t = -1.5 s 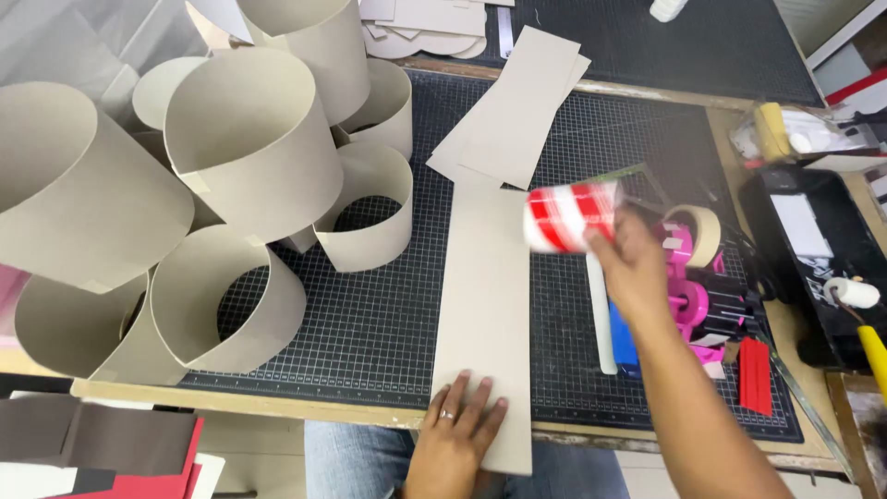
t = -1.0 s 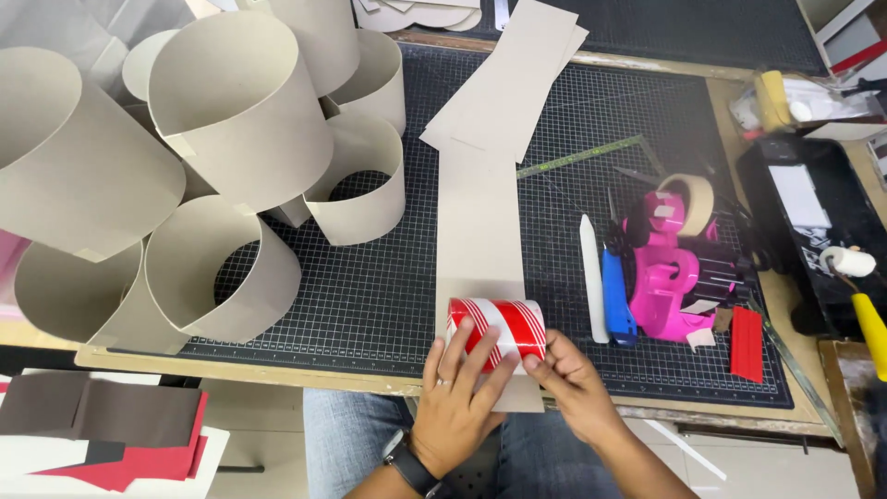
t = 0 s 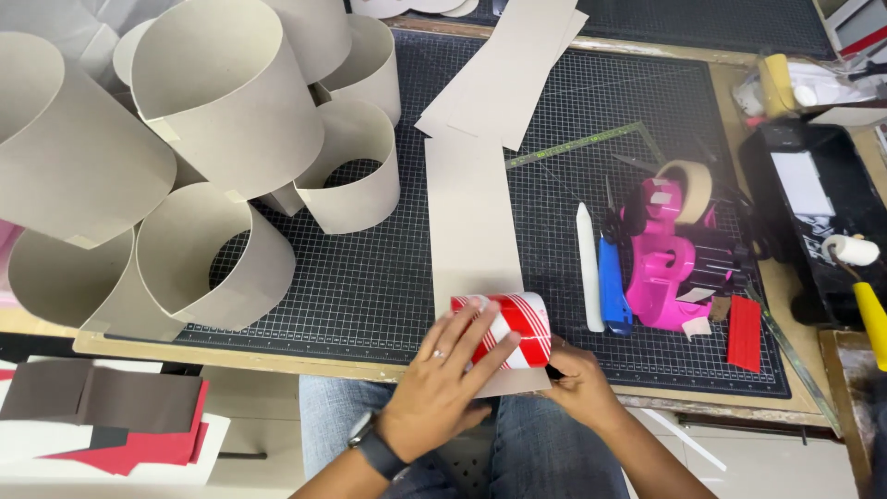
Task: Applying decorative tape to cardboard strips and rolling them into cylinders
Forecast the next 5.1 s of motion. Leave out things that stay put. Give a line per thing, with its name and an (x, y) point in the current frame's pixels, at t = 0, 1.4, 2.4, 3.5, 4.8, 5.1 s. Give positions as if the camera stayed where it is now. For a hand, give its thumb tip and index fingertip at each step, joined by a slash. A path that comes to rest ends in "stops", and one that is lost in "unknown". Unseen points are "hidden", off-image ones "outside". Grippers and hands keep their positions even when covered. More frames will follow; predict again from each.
red and white striped tube: (500, 331) (497, 356) (495, 333) (476, 276) hidden hidden
grey cardboard strip: (474, 258) (473, 259) (475, 259) (473, 237) (474, 217) (474, 213)
left hand: (484, 413)/(518, 333) (485, 406)/(460, 361) (489, 373)/(478, 329) (484, 281)/(455, 231) (462, 330)/(472, 249) (471, 264)/(474, 234)
right hand: (524, 378)/(522, 363) (514, 403)/(513, 385) (517, 371)/(508, 351) (475, 338)/(488, 274) (474, 319)/(479, 245) (478, 316)/(480, 241)

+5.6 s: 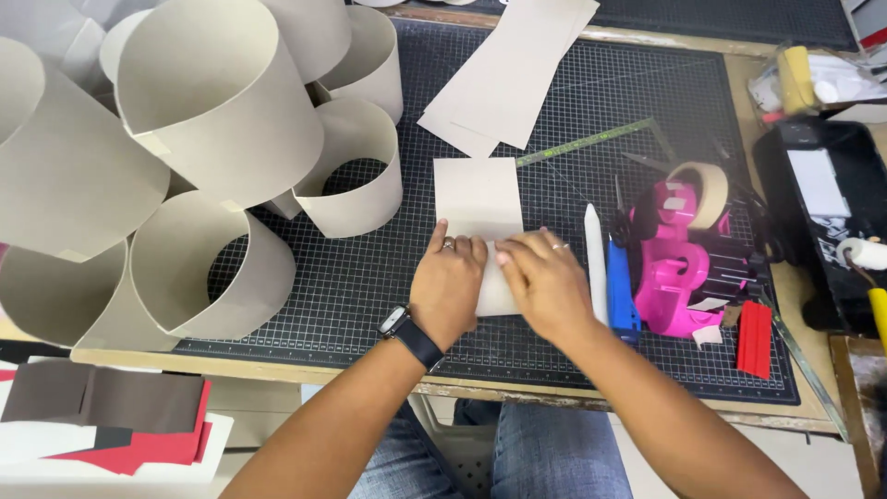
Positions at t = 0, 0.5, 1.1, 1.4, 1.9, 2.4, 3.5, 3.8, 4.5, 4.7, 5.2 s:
red and white striped tube: hidden hidden hidden hidden hidden hidden hidden hidden (486, 289) (487, 301) (518, 277)
grey cardboard strip: (480, 222) (478, 213) (483, 214) (483, 216) (482, 211) (484, 212) (477, 211) (478, 221) (483, 250) (488, 252) (451, 319)
left hand: (471, 296)/(474, 246) (465, 310)/(466, 246) (477, 310)/(473, 243) (482, 317)/(474, 246) (493, 317)/(482, 240) (494, 316)/(483, 244) (490, 317)/(481, 240) (488, 329)/(484, 252) (506, 362)/(501, 306) (481, 398)/(500, 382) (392, 377)/(333, 322)
right hand: (499, 257)/(496, 246) (491, 235)/(494, 233) (494, 230)/(501, 236) (496, 239)/(498, 238) (496, 237)/(500, 238) (498, 241)/(502, 243) (489, 242)/(496, 244) (492, 262)/(495, 248) (499, 294)/(475, 271) (499, 344)/(471, 255) (523, 309)/(531, 241)

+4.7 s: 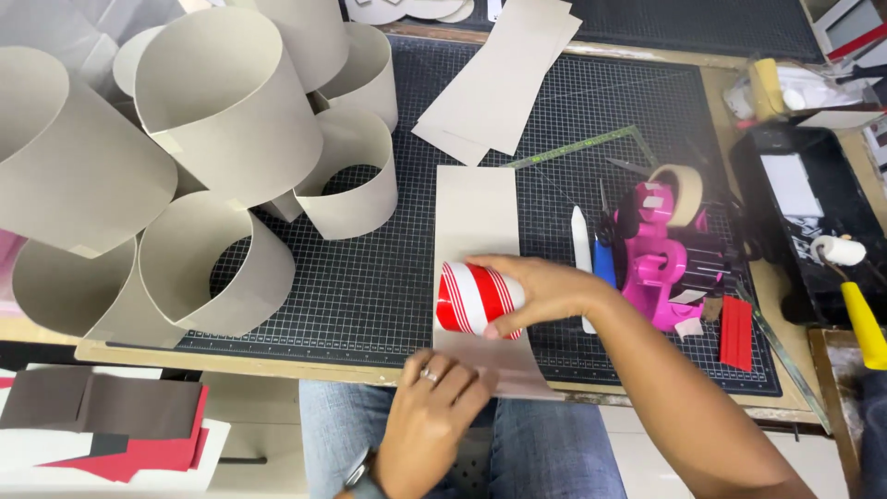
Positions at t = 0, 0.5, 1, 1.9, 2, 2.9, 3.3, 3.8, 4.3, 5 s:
red and white striped tube: (480, 299) (509, 277) (557, 394) (503, 312) (493, 323) (514, 353) (514, 359) (515, 364) (512, 349) (515, 312)
grey cardboard strip: (480, 249) (446, 316) (405, 241) (496, 260) (493, 264) (498, 263) (498, 262) (498, 261) (497, 256) (502, 242)
left hand: (474, 388)/(491, 372) (389, 370)/(332, 321) (291, 223)/(280, 212) (462, 413)/(477, 396) (476, 406)/(486, 388) (497, 408)/(474, 352) (499, 415)/(468, 352) (499, 407)/(474, 358) (503, 391)/(479, 337) (512, 336)/(494, 268)
right hand: (491, 339)/(464, 256) (514, 306)/(521, 243) (586, 461)/(551, 341) (504, 358)/(506, 276) (496, 366)/(489, 293) (527, 427)/(576, 366) (524, 411)/(548, 373) (528, 404)/(546, 378) (528, 391)/(545, 345) (526, 340)/(536, 290)

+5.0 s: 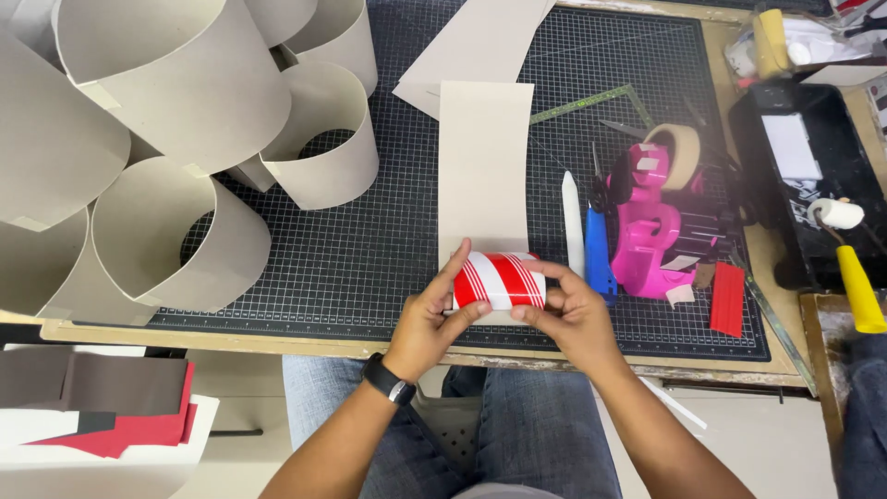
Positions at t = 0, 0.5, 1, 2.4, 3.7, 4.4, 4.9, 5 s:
red and white striped tube: (499, 281) (480, 263) (473, 248) hidden hidden hidden hidden hidden
grey cardboard strip: (484, 208) (482, 199) (480, 191) (479, 175) (481, 150) stops
left hand: (495, 305)/(475, 235) (487, 278)/(459, 217) (479, 256)/(447, 207) (482, 276)/(484, 206) (492, 261)/(484, 179) (491, 256)/(488, 186) (500, 252)/(482, 178) (495, 259)/(484, 186)
right hand: (510, 310)/(521, 258) (499, 269)/(492, 240) (488, 229)/(497, 231) (490, 226)/(491, 205) (493, 180)/(498, 189) (499, 186)/(503, 189) (492, 172)/(498, 185) (494, 180)/(499, 192)

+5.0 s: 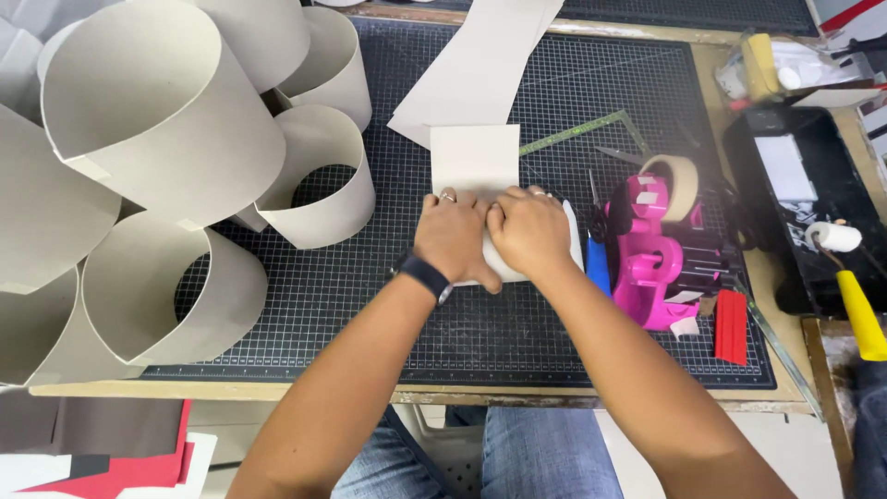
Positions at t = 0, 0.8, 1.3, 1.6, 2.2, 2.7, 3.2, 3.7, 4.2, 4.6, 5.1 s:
red and white striped tube: hidden hidden hidden hidden hidden hidden (490, 276) (530, 197) (561, 177) (579, 174) (579, 174)
grey cardboard strip: (477, 177) (472, 174) (479, 204) (474, 176) (474, 201) (476, 191) (488, 225) (489, 290) (460, 342) (457, 334) (463, 345)
left hand: (497, 290)/(484, 214) (504, 280)/(479, 207) (490, 302)/(495, 240) (508, 286)/(482, 207) (490, 300)/(486, 239) (504, 306)/(484, 211) (503, 333)/(506, 319) (476, 426)/(490, 413) (445, 497)/(451, 481) outside/(457, 478) (476, 488)/(479, 462)
right hand: (494, 209)/(499, 219) (488, 197)/(491, 207) (505, 249)/(501, 232) (489, 203)/(490, 210) (500, 241)/(497, 228) (494, 225)/(498, 229) (526, 237)/(498, 232) (518, 231)/(551, 166) (534, 174)/(566, 96) (510, 184)/(506, 193) (552, 232)/(547, 236)

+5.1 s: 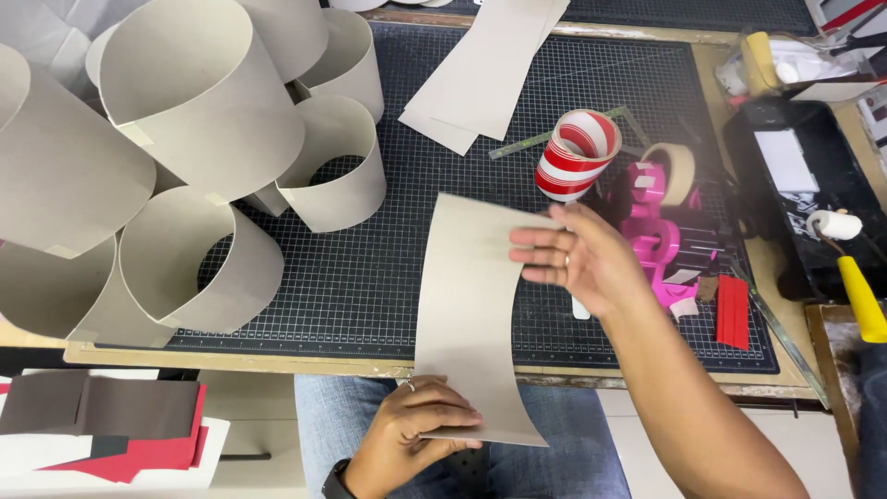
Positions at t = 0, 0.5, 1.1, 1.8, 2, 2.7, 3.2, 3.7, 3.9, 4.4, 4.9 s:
grey cardboard strip: (468, 316) (479, 313) (477, 320) (476, 302) (474, 297) (483, 291) stops
left hand: (478, 447)/(482, 424) (469, 403)/(419, 325) (466, 393)/(448, 360) (476, 357)/(457, 323) (485, 345)/(491, 300) (494, 314)/(514, 286) (483, 316)/(517, 291) (502, 321)/(517, 295) (501, 322)/(521, 298) (486, 314)/(519, 299) (493, 315)/(521, 298)
right hand: (553, 212)/(549, 217) (539, 324)/(531, 296) (515, 374)/(512, 349) (505, 358)/(510, 324) (504, 351)/(508, 317) (553, 276)/(525, 281) (526, 282)/(524, 299) (523, 284)/(512, 292) stops

